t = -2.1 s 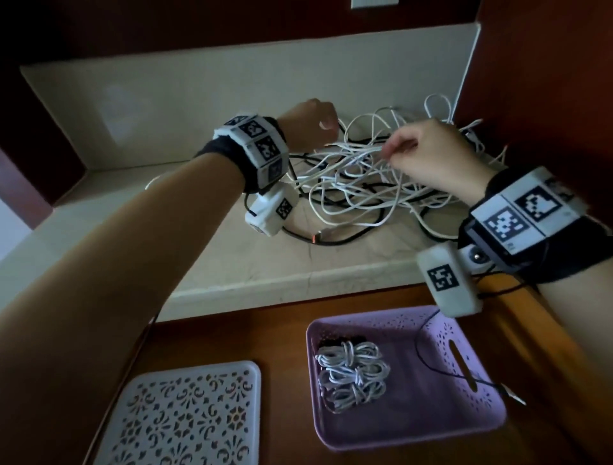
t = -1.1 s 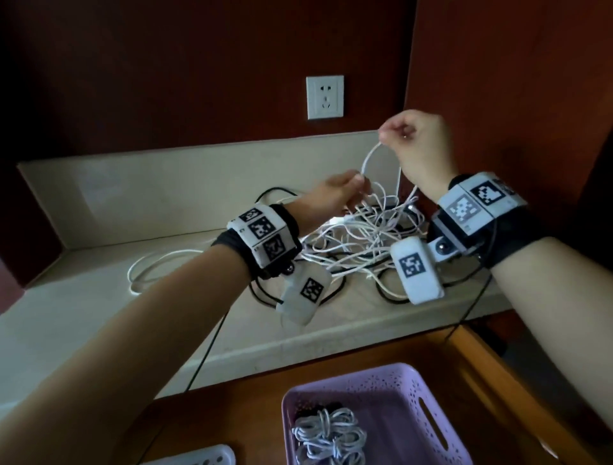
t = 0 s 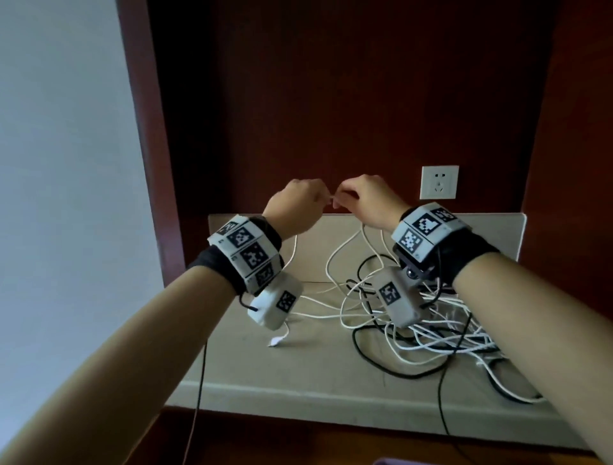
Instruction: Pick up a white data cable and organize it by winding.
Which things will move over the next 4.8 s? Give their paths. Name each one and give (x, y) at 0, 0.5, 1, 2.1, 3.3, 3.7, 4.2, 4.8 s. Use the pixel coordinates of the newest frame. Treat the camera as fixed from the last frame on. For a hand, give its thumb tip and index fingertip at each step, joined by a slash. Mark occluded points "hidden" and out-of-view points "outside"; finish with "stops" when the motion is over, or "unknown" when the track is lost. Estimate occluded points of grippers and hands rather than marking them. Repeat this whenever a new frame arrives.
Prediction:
white USB data cable: (331, 199) (311, 186) (307, 201) (325, 198) (312, 253) (324, 266) (328, 319) (312, 321)
left hand: (321, 191)/(327, 196) (233, 170)/(242, 172) (240, 192)/(242, 197) (293, 142)/(316, 153) (274, 172)/(282, 191) (310, 219)/(314, 220) (318, 258)/(324, 286) (293, 318)/(312, 354)
right hand: (337, 191)/(333, 203) (363, 210)/(371, 231) (381, 169)/(371, 185) (322, 212)/(308, 221) (352, 241)/(362, 259) (362, 231)/(369, 248) (346, 291)/(388, 293) (332, 322)/(323, 332)

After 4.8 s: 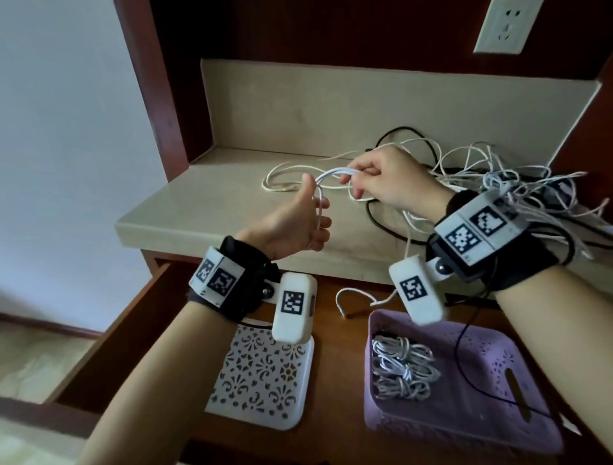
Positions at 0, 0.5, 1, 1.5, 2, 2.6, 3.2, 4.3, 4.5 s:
white USB data cable: (330, 175) (322, 189) (365, 141) (438, 44) outside outside outside outside (352, 45)
left hand: (309, 170)/(328, 209) (314, 187)/(339, 211) (326, 109)/(338, 101) outside outside outside outside outside outside
right hand: (354, 177)/(342, 187) (330, 205)/(337, 220) (391, 184)/(397, 196) (448, 96)/(460, 112) outside (495, 33)/outside (419, 96)/(405, 108) (369, 56)/(383, 83) (375, 75)/(393, 84)

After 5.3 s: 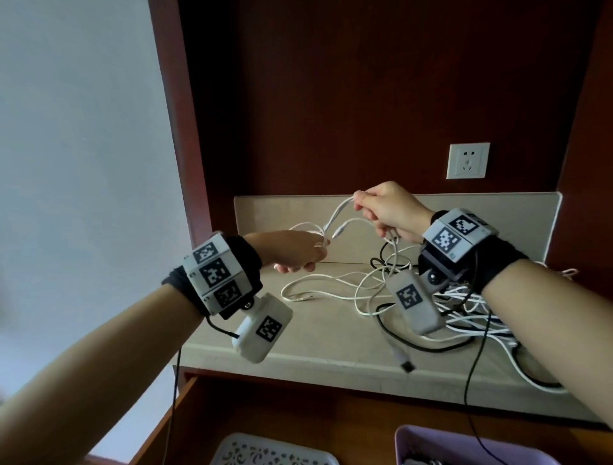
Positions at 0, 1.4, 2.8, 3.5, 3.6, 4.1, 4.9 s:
white USB data cable: (333, 219) (316, 215) (335, 267) (333, 275) (333, 278) (332, 275) (341, 276)
left hand: (323, 251)/(332, 252) (282, 162)/(285, 159) (332, 231)/(327, 248) (338, 243)/(326, 249) (338, 255)/(321, 255) (334, 249)/(309, 245) (364, 282)/(360, 275)
right hand: (355, 193)/(356, 210) (332, 260)/(336, 274) (349, 262)/(357, 262) (340, 250)/(340, 270) (336, 248)/(339, 267) (337, 250)/(336, 260) (336, 248)/(333, 244)

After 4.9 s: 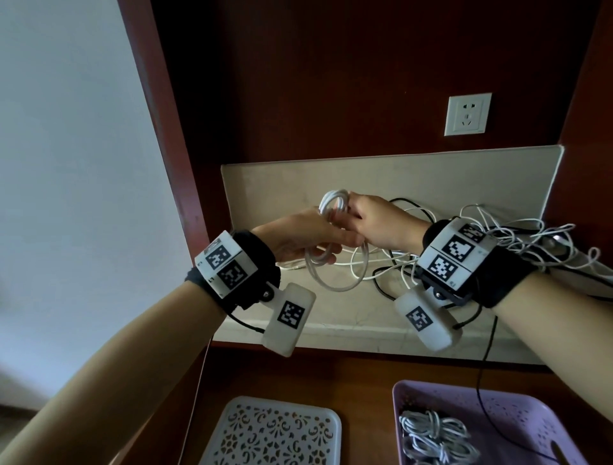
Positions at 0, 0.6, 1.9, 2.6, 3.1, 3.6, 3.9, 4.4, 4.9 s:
white USB data cable: (335, 240) (312, 224) (332, 232) (346, 238) (340, 242) (343, 248) (346, 261) (347, 281) (294, 231)
left hand: (360, 245)/(355, 238) (307, 171)/(319, 197) (330, 189)/(337, 212) (349, 249)/(331, 247) (321, 250)/(337, 253) (352, 280)/(338, 275) (346, 279)/(330, 284) (339, 298)/(337, 303) (301, 247)/(297, 248)
right hand: (330, 210)/(326, 207) (308, 217)/(330, 242) (326, 247)/(337, 245) (352, 231)/(361, 227) (356, 229)/(360, 227) (356, 234)/(360, 233) (349, 256)/(361, 252) (347, 266)/(368, 267) (379, 255)/(379, 259)

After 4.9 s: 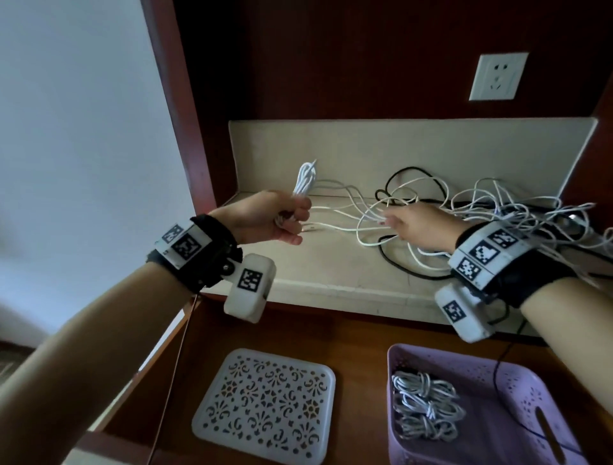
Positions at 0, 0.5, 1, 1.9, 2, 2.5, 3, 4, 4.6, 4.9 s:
white USB data cable: (303, 188) (306, 173) (316, 191) (315, 173) (306, 172) (344, 242) (332, 196) (347, 222) (329, 214) (341, 254)
left hand: (309, 204)/(306, 204) (313, 184)/(311, 187) (301, 207)/(303, 220) (313, 185)/(313, 206) (305, 179)/(306, 199) (332, 245)/(322, 256) (327, 195)/(335, 219) (340, 223)/(339, 224) (317, 218)/(315, 223) (337, 257)/(342, 258)
right hand: (388, 220)/(387, 224) (354, 198)/(353, 214) (343, 202)/(337, 214) (353, 215)/(341, 205) (354, 206)/(337, 205) (337, 200)/(348, 212) (336, 215)/(342, 231) (335, 197)/(339, 195) (336, 221)/(331, 225) (344, 244)/(335, 260)

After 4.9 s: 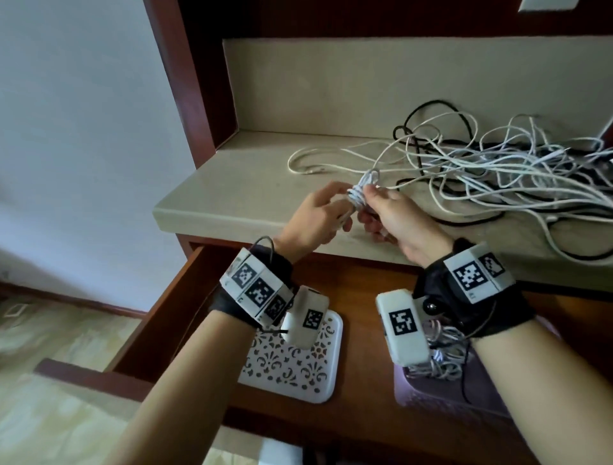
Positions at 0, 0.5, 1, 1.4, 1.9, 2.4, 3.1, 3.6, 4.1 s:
white USB data cable: (359, 195) (345, 201) (342, 213) (347, 212) (349, 213) (317, 191) (328, 206) (350, 220) (334, 209)
left hand: (356, 198)/(360, 199) (338, 197)/(351, 215) (332, 201)/(350, 212) (338, 208)/(354, 223) (342, 212)/(361, 220) (306, 188)/(327, 199) (316, 199)/(338, 210) (342, 218)/(349, 209) (333, 208)/(345, 204)
right hand: (363, 183)/(352, 202) (372, 212)/(361, 203) (372, 210)/(377, 201) (363, 215)/(362, 209) (369, 201)/(376, 212) (351, 191)/(353, 195) (352, 198)/(355, 194) (353, 211)/(364, 216) (339, 194)/(347, 193)

